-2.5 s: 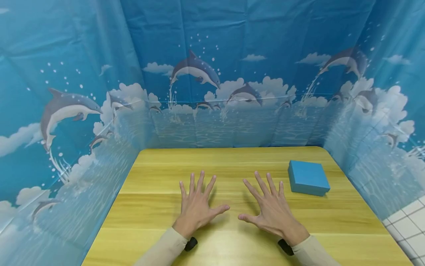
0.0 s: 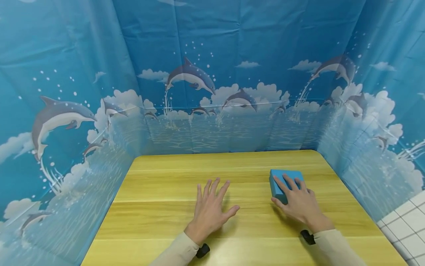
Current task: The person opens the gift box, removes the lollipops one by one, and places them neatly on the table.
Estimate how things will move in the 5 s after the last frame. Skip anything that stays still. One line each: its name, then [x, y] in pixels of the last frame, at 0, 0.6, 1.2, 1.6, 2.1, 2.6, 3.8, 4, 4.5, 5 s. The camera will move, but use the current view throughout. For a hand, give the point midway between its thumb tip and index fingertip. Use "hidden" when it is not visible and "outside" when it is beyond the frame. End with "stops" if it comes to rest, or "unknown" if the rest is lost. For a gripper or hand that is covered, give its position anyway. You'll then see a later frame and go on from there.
blue gift box lid: [287, 181] [274, 187] [262, 193] [259, 195] [253, 197] [245, 199] [231, 202] stops
blue gift box base: [285, 191] [272, 196] [260, 202] [257, 204] [252, 206] [244, 207] [230, 210] stops
left hand: [240, 193] [248, 193] [257, 198] [255, 200] [249, 203] [242, 205] [226, 208] stops
right hand: [279, 188] [271, 194] [261, 201] [258, 202] [253, 205] [246, 207] [234, 210] [234, 211] [235, 211] [236, 208]

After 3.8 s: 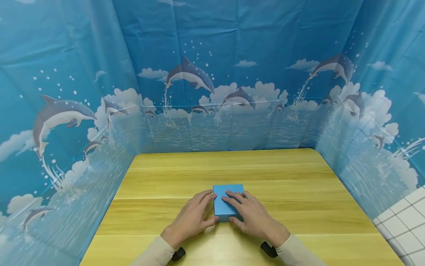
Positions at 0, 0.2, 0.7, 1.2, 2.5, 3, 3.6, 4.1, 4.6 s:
blue gift box lid: [228, 199] [228, 200] [228, 200] [229, 200] [229, 200] [230, 198] [229, 194] [227, 187] [222, 183]
left hand: [224, 206] [224, 207] [223, 207] [226, 206] [227, 201] [227, 200] [227, 195] [225, 188] [218, 181]
right hand: [232, 208] [231, 208] [233, 209] [234, 206] [238, 202] [239, 200] [240, 193] [241, 184] [238, 182]

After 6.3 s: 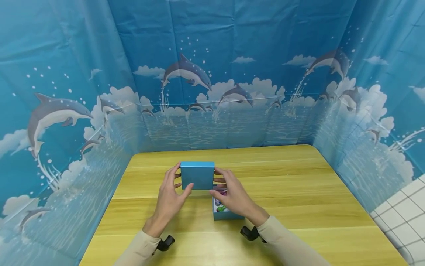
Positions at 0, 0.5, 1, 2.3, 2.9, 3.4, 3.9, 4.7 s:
blue gift box lid: [197, 176] [192, 177] [187, 179] [179, 192] stops
left hand: [193, 173] [188, 175] [183, 180] [174, 201] [176, 201] [191, 195] [214, 194] [229, 195]
right hand: [218, 180] [212, 180] [208, 185] [194, 204] [193, 204] [199, 194] [214, 185] [226, 194]

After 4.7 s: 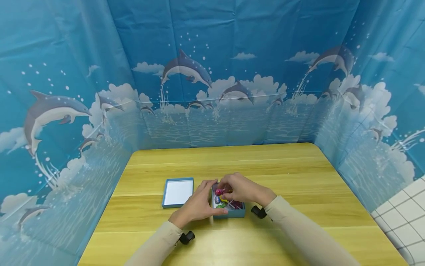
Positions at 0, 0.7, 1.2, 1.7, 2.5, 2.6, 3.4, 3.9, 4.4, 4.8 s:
yellow lollipop: [222, 198] [222, 198] [222, 198] [222, 196] [222, 188] [222, 187] [225, 178] [231, 175] [239, 175] [243, 176]
right hand: [226, 193] [226, 201] [228, 201] [227, 199] [226, 189] [226, 188] [230, 180] [235, 178] [244, 176] [248, 177]

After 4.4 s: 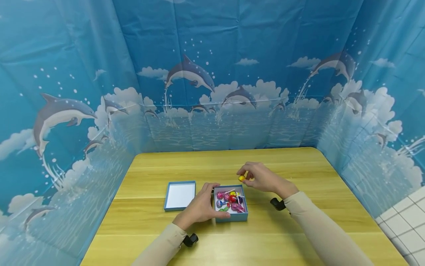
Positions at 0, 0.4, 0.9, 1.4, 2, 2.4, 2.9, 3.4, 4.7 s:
yellow lollipop: [242, 178] [246, 179] [249, 182] [251, 184] [252, 186] [252, 186] [251, 186] hidden hidden
right hand: [246, 179] [250, 180] [253, 182] [256, 184] [256, 186] [256, 187] [255, 184] [242, 187] [226, 205]

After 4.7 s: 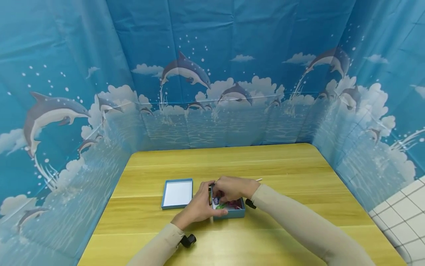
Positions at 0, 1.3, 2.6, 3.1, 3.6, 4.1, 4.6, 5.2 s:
blue and white lollipop: [216, 201] [216, 199] [216, 188] [221, 180] [236, 176] [248, 179] [251, 184] [251, 188]
right hand: [223, 202] [223, 200] [222, 186] [226, 181] [241, 177] [253, 180] [256, 184] [257, 188]

